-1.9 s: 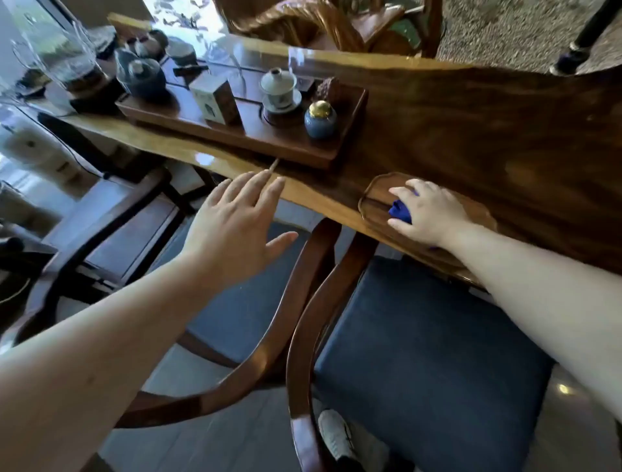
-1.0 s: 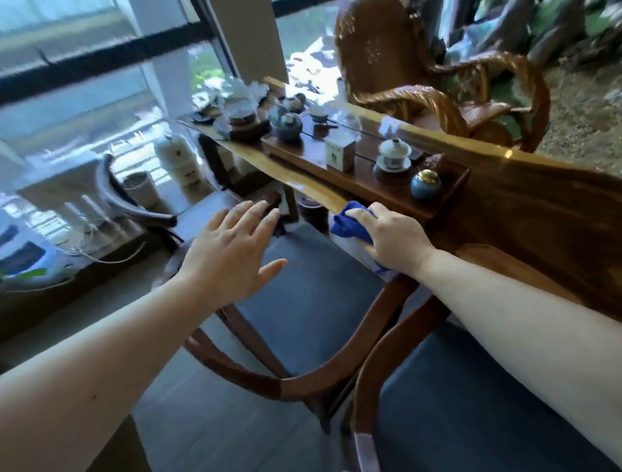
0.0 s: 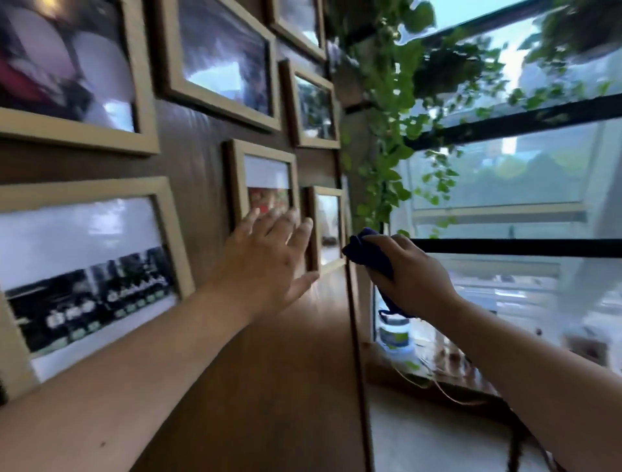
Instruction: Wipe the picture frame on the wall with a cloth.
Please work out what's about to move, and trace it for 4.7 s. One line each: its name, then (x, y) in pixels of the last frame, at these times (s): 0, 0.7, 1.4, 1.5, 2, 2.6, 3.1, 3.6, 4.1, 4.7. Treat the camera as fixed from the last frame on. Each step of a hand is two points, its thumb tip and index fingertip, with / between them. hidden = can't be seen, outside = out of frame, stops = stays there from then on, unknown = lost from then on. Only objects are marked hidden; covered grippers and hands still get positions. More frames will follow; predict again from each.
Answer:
blue cloth: (369, 253) (121, 222) (147, 248) (86, 265) (75, 327) (83, 379) (177, 344) (65, 113) outside outside
left hand: (319, 270)/(304, 216) (50, 286)/outside (14, 303)/outside (15, 300)/outside (25, 300)/outside (28, 300)/(0, 173) (29, 296)/(5, 174) outside outside outside
right hand: (366, 269)/(366, 239) (121, 244)/(114, 201) (140, 274)/(141, 234) (84, 298)/(79, 248) (82, 358)/(59, 316) (81, 413)/(62, 369) (173, 359)/(168, 332) (70, 154)/(50, 85) outside outside

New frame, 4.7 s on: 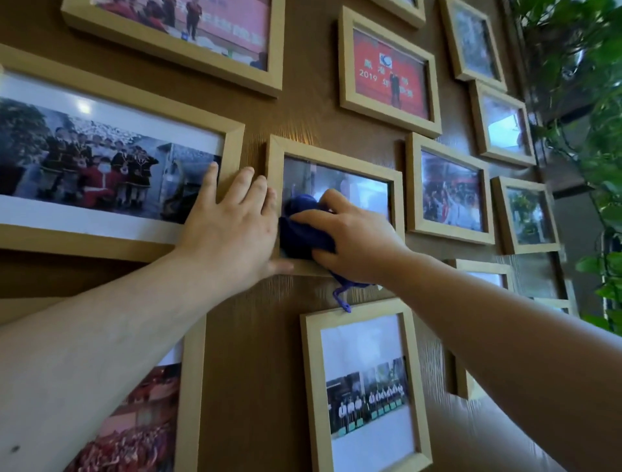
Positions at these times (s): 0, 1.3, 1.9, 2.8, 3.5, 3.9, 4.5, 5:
blue cloth: (303, 232) (248, 187) (30, 119) (55, 165) (17, 221) (191, 240) outside (146, 362)
left hand: (299, 260)/(272, 179) (190, 227)/(162, 135) (33, 227)/outside (21, 228)/outside (8, 241)/outside (21, 233)/outside outside outside
right hand: (310, 248)/(295, 212) (248, 213)/(241, 167) (39, 146)/(34, 94) (61, 185)/(46, 142) outside (178, 241)/(179, 226) outside/(2, 349) (149, 399)/(155, 362)

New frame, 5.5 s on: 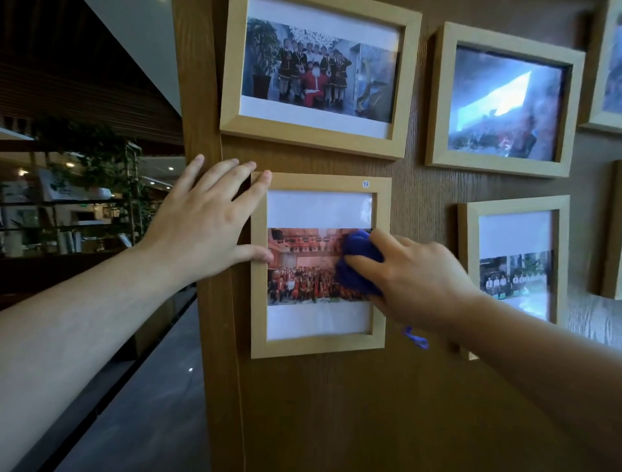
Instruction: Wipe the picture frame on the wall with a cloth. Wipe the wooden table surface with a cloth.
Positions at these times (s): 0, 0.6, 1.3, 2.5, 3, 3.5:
blue cloth: (359, 263) (294, 327) (418, 262) hidden hidden hidden
left hand: (271, 259)/(260, 174) (270, 260)/(261, 173) (365, 280)/(363, 218) outside unknown
right hand: (370, 291)/(356, 263) (308, 340)/(286, 323) (442, 284)/(417, 256) unknown

